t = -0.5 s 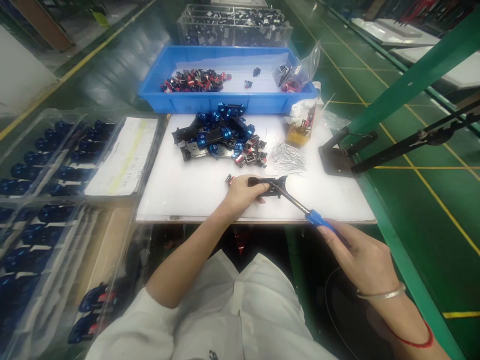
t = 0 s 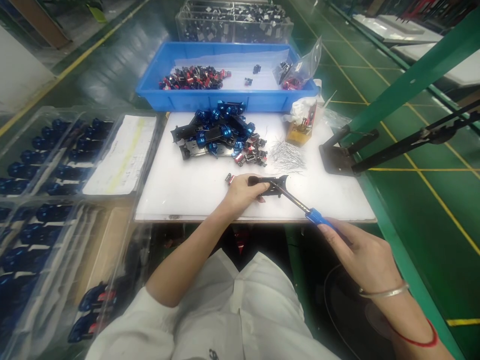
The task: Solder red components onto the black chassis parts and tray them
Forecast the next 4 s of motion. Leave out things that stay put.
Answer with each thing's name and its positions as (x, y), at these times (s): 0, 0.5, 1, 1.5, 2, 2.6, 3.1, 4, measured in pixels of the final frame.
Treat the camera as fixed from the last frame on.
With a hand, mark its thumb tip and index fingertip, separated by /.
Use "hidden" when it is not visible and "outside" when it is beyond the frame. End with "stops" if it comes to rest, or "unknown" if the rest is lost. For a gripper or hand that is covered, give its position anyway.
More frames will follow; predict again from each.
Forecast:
blue-handled soldering iron: (311, 213) (333, 203) (309, 180) (324, 179) (280, 174) (230, 168) (243, 184) (257, 190)
black chassis with blue ends: (268, 185) (268, 185) (287, 210) (286, 205) (238, 208) (206, 206) (224, 200) (232, 202)
small red and silver component: (229, 179) (229, 179) (229, 179) (229, 179) (229, 179) (232, 181) (232, 200) (238, 200)
left hand: (269, 185)/(268, 187) (270, 186)/(270, 186) (277, 219)/(292, 219) (275, 222)/(280, 194) (234, 215)/(225, 196) (202, 215)/(195, 197) (225, 209)/(220, 187) (238, 219)/(231, 191)
right hand: (322, 229)/(318, 219) (343, 220)/(337, 231) (303, 194)/(307, 201) (312, 197)/(310, 199) (266, 194)/(268, 196) (232, 182)/(231, 181) (232, 199)/(234, 197) (239, 201)/(242, 199)

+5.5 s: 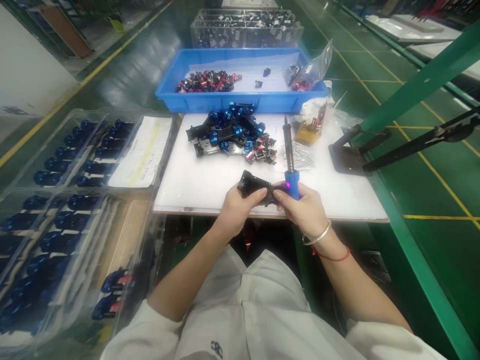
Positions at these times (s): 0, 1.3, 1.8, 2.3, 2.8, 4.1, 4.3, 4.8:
blue-handled soldering iron: (291, 173) (312, 179) (303, 209) (301, 210) (302, 212) (304, 208) (320, 204) (309, 167)
black chassis with blue ends: (257, 188) (261, 172) (261, 172) (261, 173) (261, 174) (260, 174) (260, 174) (270, 184)
left hand: (267, 190)/(265, 188) (262, 172)/(259, 163) (261, 174)/(258, 163) (261, 174)/(259, 164) (260, 174)/(259, 164) (261, 175)/(258, 163) (259, 175)/(258, 163) (269, 186)/(270, 167)
right hand: (272, 191)/(271, 188) (307, 195)/(304, 191) (316, 221)/(306, 213) (313, 222)/(304, 214) (313, 224)/(305, 216) (315, 218)/(304, 214) (333, 217)/(323, 214) (308, 174)/(303, 192)

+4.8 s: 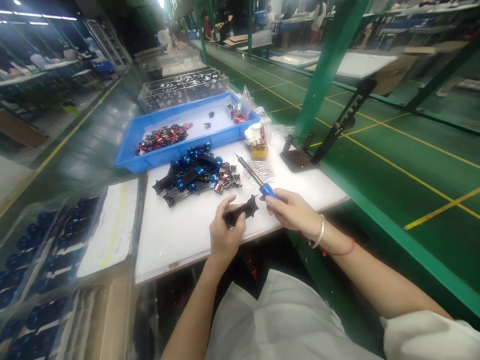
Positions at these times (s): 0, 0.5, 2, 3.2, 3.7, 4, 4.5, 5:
blue-handled soldering iron: (263, 187) (279, 181) (269, 191) hidden hidden hidden (270, 201) (264, 211)
black chassis with blue ends: (241, 211) (267, 222) (252, 212) outside (93, 354) (123, 329) (202, 267) (246, 243)
small red and silver component: hidden (266, 215) (258, 210) (100, 320) (131, 312) (151, 298) (212, 256) (251, 236)
left hand: (241, 214)/(235, 197) (267, 229)/(268, 209) (247, 226)/(239, 209) (78, 359)/(74, 333) (112, 349)/(104, 330) (138, 328)/(127, 313) (204, 278)/(198, 262) (241, 256)/(238, 244)
right hand: (261, 195)/(269, 208) (270, 202)/(270, 199) (257, 212)/(266, 206) unknown

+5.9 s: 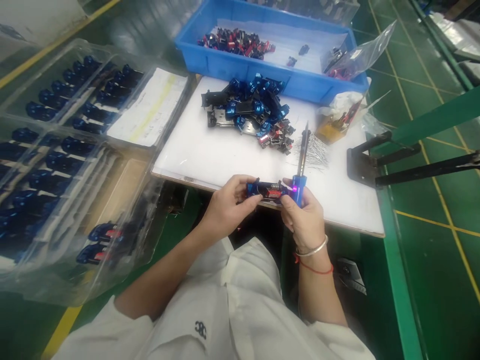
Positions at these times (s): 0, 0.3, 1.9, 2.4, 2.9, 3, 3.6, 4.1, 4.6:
blue-handled soldering iron: (300, 177) (302, 179) hidden hidden (317, 167) (322, 168) (322, 169) (330, 163) (318, 164)
black chassis with blue ends: (269, 191) (261, 191) (124, 219) (124, 224) (114, 213) stops
small red and silver component: (275, 193) (267, 190) (114, 224) (115, 228) hidden hidden hidden hidden hidden
black chassis with blue ends: (245, 109) (245, 109) (245, 109) (245, 109) (245, 109) (245, 109) (243, 101) (277, 119) (288, 171)
left hand: (259, 197)/(256, 181) (254, 188)/(250, 181) (104, 222)/(115, 213) (107, 224)/(117, 220) (148, 146)/(161, 144) (183, 129)/(192, 127) (232, 115)/(237, 99) (250, 133)/(268, 103) (272, 175)/(283, 156)

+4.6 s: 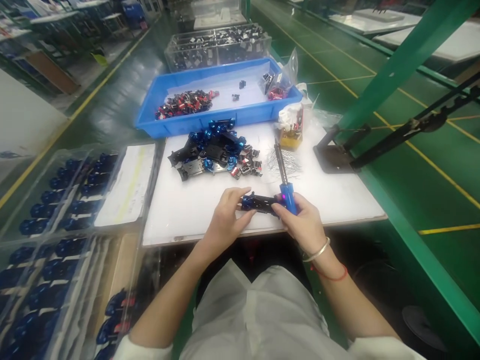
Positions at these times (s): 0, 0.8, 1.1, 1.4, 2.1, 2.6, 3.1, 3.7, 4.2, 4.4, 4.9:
blue-handled soldering iron: (286, 185) (281, 183) (281, 183) (280, 184) (279, 185) (280, 187) (327, 171) (349, 171) (344, 170) stops
black chassis with blue ends: (262, 203) (263, 199) (261, 200) (258, 201) (255, 204) (258, 206) (262, 200) (260, 197) (259, 196) stops
left hand: (252, 210)/(253, 191) (252, 200)/(257, 196) (242, 207)/(247, 201) (237, 210)/(242, 203) (243, 207)/(240, 194) (256, 214)/(253, 198) (261, 201)/(254, 187) (258, 198)/(251, 185) stops
right hand: (271, 203)/(275, 202) (269, 199)/(274, 201) (269, 201)/(273, 201) (267, 202)/(273, 202) (264, 203)/(272, 201) (269, 206)/(275, 205) (315, 185)/(317, 186) (348, 183)/(353, 179) (287, 182)/(287, 184) (284, 181)/(286, 183) (289, 182)/(291, 187)

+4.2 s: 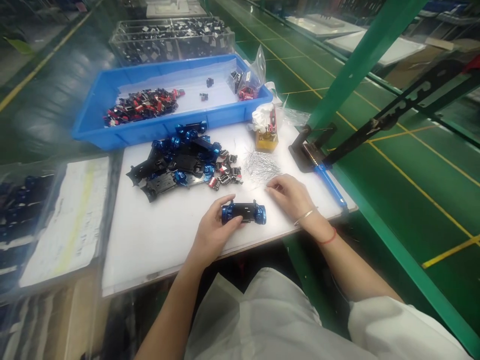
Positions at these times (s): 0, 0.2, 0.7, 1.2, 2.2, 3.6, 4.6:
thin metal pin: hidden hidden (267, 186) (260, 206) (243, 223) stops
right hand: (269, 189)/(270, 191) (266, 187)/(269, 190) (271, 190)/(274, 194) (268, 208)/(261, 209) (260, 224)/(246, 225) (260, 221)/(251, 222) (259, 223)/(245, 224)

